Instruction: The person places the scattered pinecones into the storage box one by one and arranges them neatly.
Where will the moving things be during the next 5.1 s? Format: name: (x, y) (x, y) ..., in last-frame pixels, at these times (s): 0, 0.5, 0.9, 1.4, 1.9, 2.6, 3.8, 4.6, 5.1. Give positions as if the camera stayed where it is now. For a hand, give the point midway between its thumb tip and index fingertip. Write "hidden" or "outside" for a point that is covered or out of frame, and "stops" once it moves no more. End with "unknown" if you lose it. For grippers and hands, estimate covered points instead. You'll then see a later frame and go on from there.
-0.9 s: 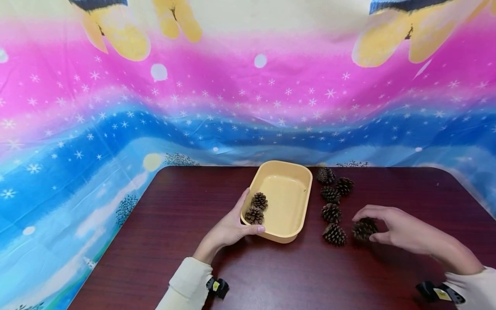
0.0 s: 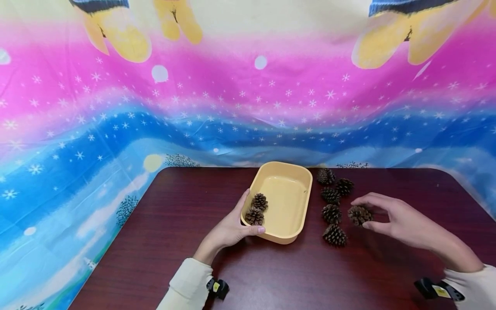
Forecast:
brown pinecone: (360, 214) (353, 207) (342, 200) (330, 192) (318, 187) (304, 182) (288, 181) (278, 182) (274, 183)
right hand: (360, 215) (353, 207) (344, 199) (332, 192) (318, 186) (307, 182) (292, 180) (282, 181) (277, 181)

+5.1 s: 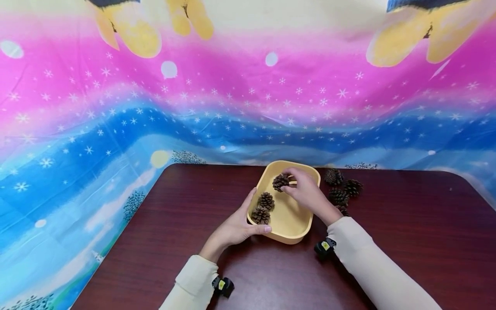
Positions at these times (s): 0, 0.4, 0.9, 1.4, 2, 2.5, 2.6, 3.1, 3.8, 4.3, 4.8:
brown pinecone: (281, 183) (279, 182) (277, 183) (275, 185) (274, 186) stops
right hand: (285, 180) (282, 180) (280, 180) (278, 183) (276, 185) stops

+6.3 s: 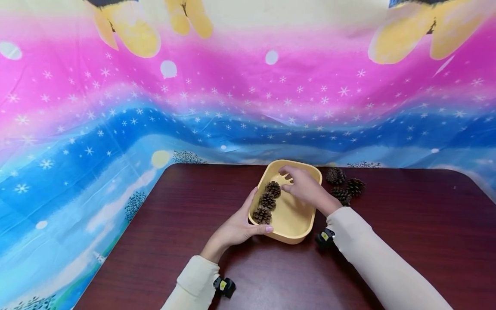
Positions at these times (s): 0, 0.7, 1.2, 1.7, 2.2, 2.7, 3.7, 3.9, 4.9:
right hand: (282, 180) (293, 178) (306, 180) (317, 184) (328, 192) (337, 203) (347, 220) (348, 222) (347, 230)

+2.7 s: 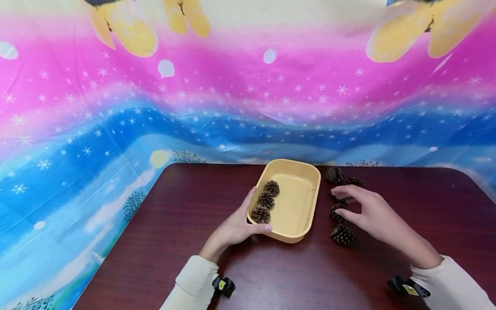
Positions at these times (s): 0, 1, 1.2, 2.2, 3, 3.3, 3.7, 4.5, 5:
right hand: (336, 202) (346, 219) (347, 221) (346, 229) (344, 232) (342, 235) (341, 236) (340, 230) (340, 228)

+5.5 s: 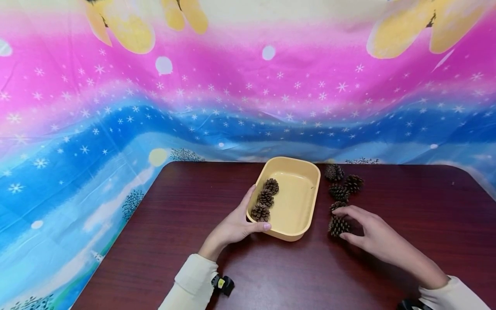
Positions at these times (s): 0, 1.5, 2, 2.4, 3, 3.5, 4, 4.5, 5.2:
brown pinecone: (339, 226) (338, 216) (338, 210) (336, 206) (334, 201) (332, 197) (329, 190) (320, 182) (308, 173)
right hand: (339, 224) (337, 215) (336, 208) (333, 204) (332, 199) (331, 197) (328, 187) (320, 179) (309, 171)

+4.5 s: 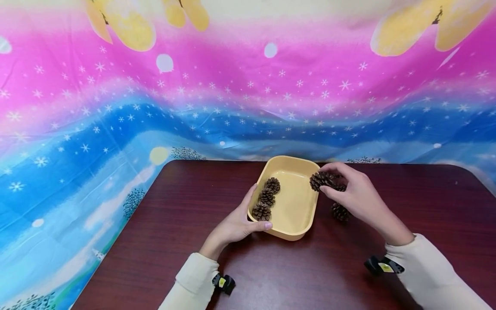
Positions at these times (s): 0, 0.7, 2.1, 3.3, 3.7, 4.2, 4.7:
brown pinecone: (322, 182) (310, 172) (290, 168) (282, 169) (281, 171) stops
right hand: (322, 179) (311, 170) (291, 165) (281, 167) (282, 167) stops

